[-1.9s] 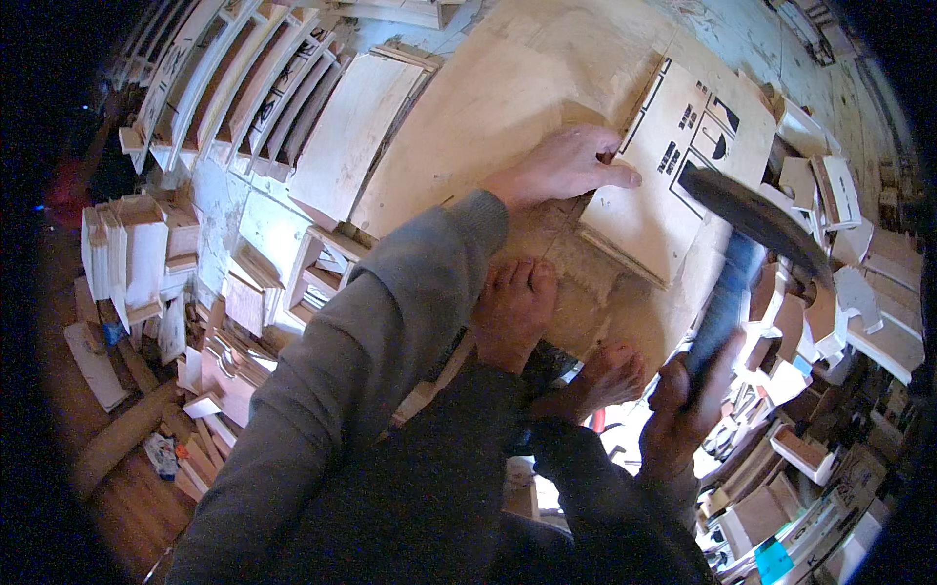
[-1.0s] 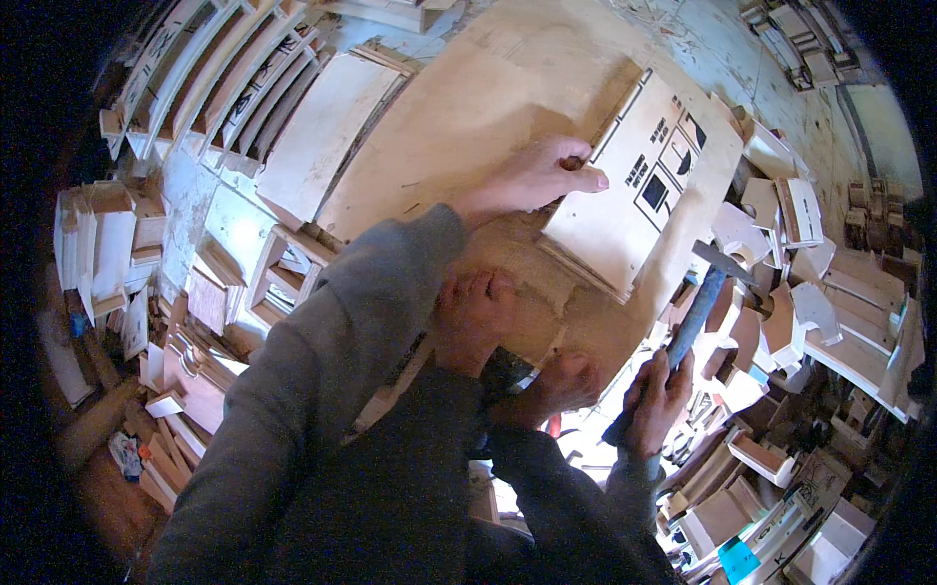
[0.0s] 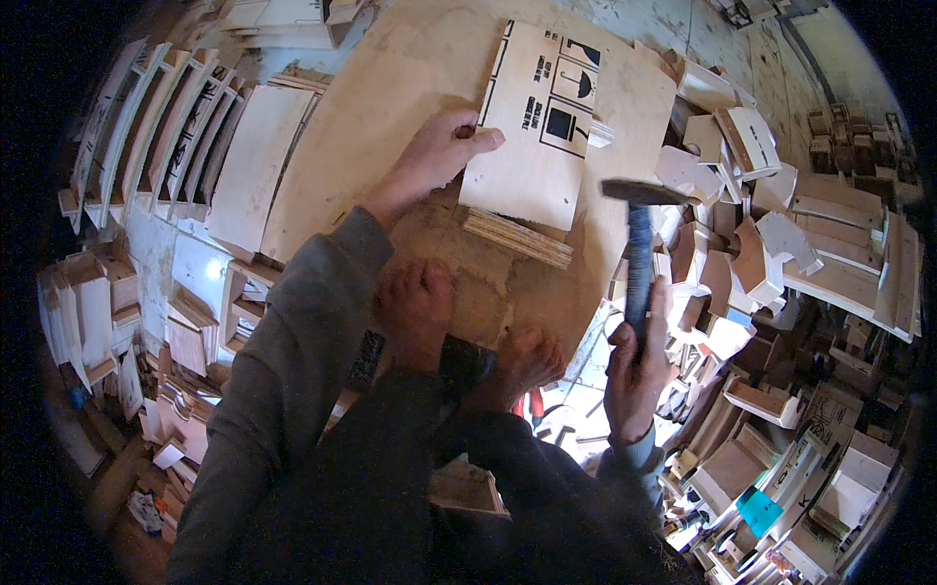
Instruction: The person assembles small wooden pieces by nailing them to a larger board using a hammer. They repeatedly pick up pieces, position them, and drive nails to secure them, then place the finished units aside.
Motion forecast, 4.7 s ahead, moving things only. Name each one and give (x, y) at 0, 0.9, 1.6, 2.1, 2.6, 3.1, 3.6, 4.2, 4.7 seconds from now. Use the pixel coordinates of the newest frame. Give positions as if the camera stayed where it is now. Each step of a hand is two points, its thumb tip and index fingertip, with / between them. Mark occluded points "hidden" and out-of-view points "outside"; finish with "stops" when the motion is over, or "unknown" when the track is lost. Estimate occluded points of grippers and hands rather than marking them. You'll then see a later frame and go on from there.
hammer with blue-wrapped handle: (638, 263) (676, 258) (667, 186) (578, 384) (595, 217) (538, 209) (653, 219) (586, 273) (503, 338)
plywood panel with printed shipping symbols: (533, 124) (535, 127) (485, 152) (439, 345) (431, 333) (427, 354) (459, 304) (505, 175) (562, 215)
left hand: (498, 139)/(489, 140) (502, 137)/(496, 140) (462, 145)/(502, 146) (429, 264)/(451, 264) (419, 249)/(453, 234) (427, 255)/(460, 232) (440, 254)/(453, 212) (492, 252)/(447, 181) (294, 172)/(433, 144)
right hand: (627, 333)/(660, 285) (647, 312)/(670, 277) (605, 233)/(630, 216) (582, 343)/(585, 325) (616, 316)/(622, 236) (587, 302)/(580, 228) (626, 313)/(646, 260) (556, 347)/(579, 280) (524, 404)/(534, 323)

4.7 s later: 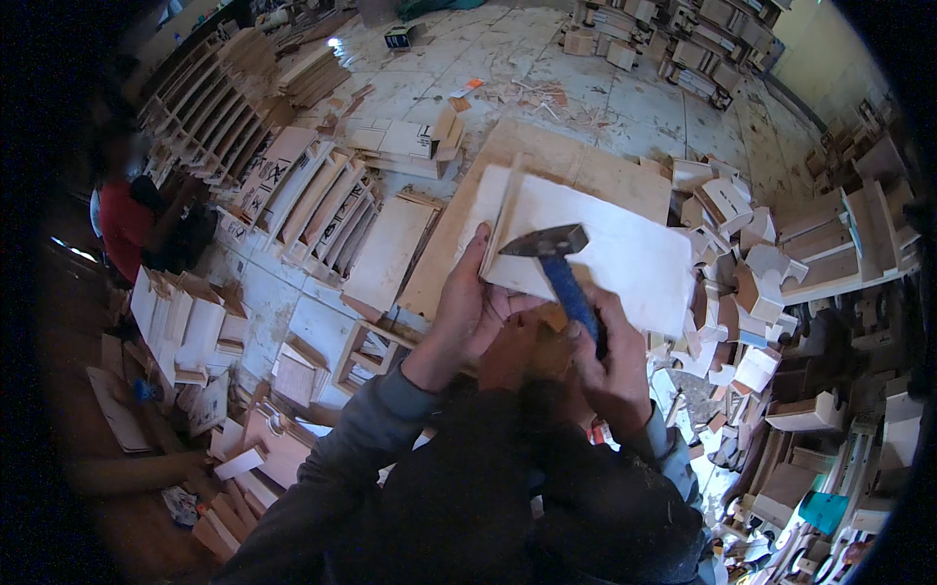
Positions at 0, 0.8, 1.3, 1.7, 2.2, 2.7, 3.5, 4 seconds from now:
hammer with blue-wrapped handle: (565, 285) (569, 299) (548, 313) (557, 321) (715, 307) (679, 301) (616, 291) (616, 291)
plywood panel with printed shipping symbols: (586, 246) (614, 239) (601, 253) (605, 250) (524, 241) (551, 266) (597, 302) (583, 314)
left hand: (478, 224)/(529, 223) (472, 238)/(538, 223) (460, 262)/(519, 241) (456, 252)/(517, 228) (419, 237)/(462, 226) (468, 231)/(509, 235) (591, 288)/(582, 264) (584, 290)/(572, 256)
right hand: (579, 328)/(579, 287) (578, 337)/(584, 276) (560, 360)/(565, 293) (564, 367)/(569, 295) (701, 332)/(707, 320) (604, 304)/(601, 269) (668, 273)/(683, 264) (636, 310)/(653, 298)

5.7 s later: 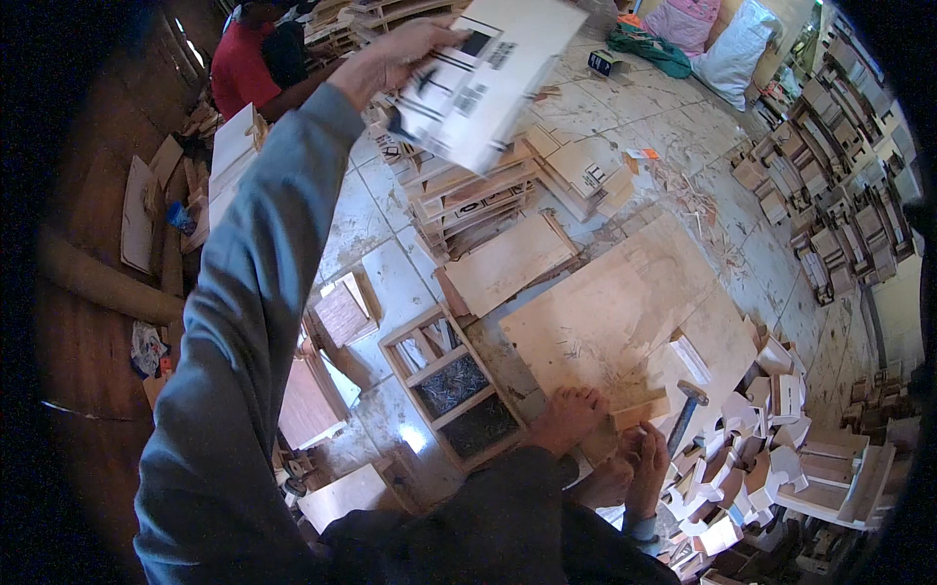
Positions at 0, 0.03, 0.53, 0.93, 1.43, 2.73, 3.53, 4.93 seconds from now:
plywood panel with printed shipping symbols: (483, 73) (469, 70) (449, 97) (441, 102) (441, 102) (441, 102) (441, 102) hidden
stack of plain plywood panels: (508, 262) (508, 262) (508, 262) (508, 262) (508, 270) (669, 214) (687, 256) (687, 256)
left hand: (472, 36)/(486, 40) (464, 36)/(474, 38) (444, 72)/(439, 68) (518, 208)/(517, 193) (506, 272)/(501, 255) (666, 196)/(660, 196) (614, 410)/(620, 393) (584, 442)/(594, 438)
right hand: (650, 435)/(644, 423) (648, 442)/(642, 430) (656, 486)/(647, 479) (665, 481)/(659, 473) (673, 484)/(665, 476) (704, 468)/(696, 455) (665, 436)/(691, 421) (636, 538)/(659, 547)

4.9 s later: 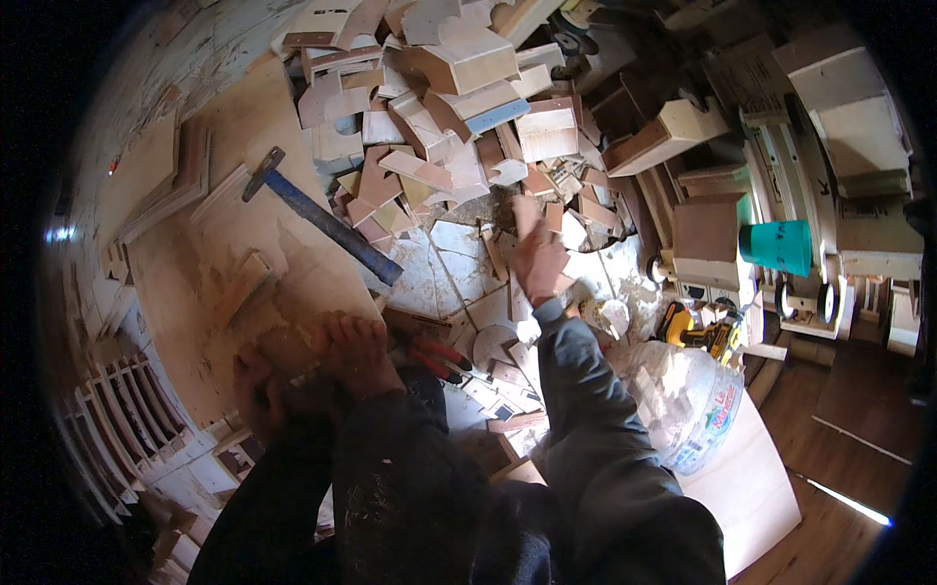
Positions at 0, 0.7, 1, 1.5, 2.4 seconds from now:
small wooden strips: (568, 178) (568, 178) (574, 176) (570, 207) (537, 192)
left hand: (297, 368)/(295, 352) (338, 348)/(334, 334) (348, 339)/(342, 327) (359, 330)/(350, 319) (354, 330)/(342, 323)
right hand: (512, 242)/(541, 210) (568, 207)/(586, 184) (575, 188)/(597, 184) (562, 231)/(579, 225) (519, 195)/(546, 199)

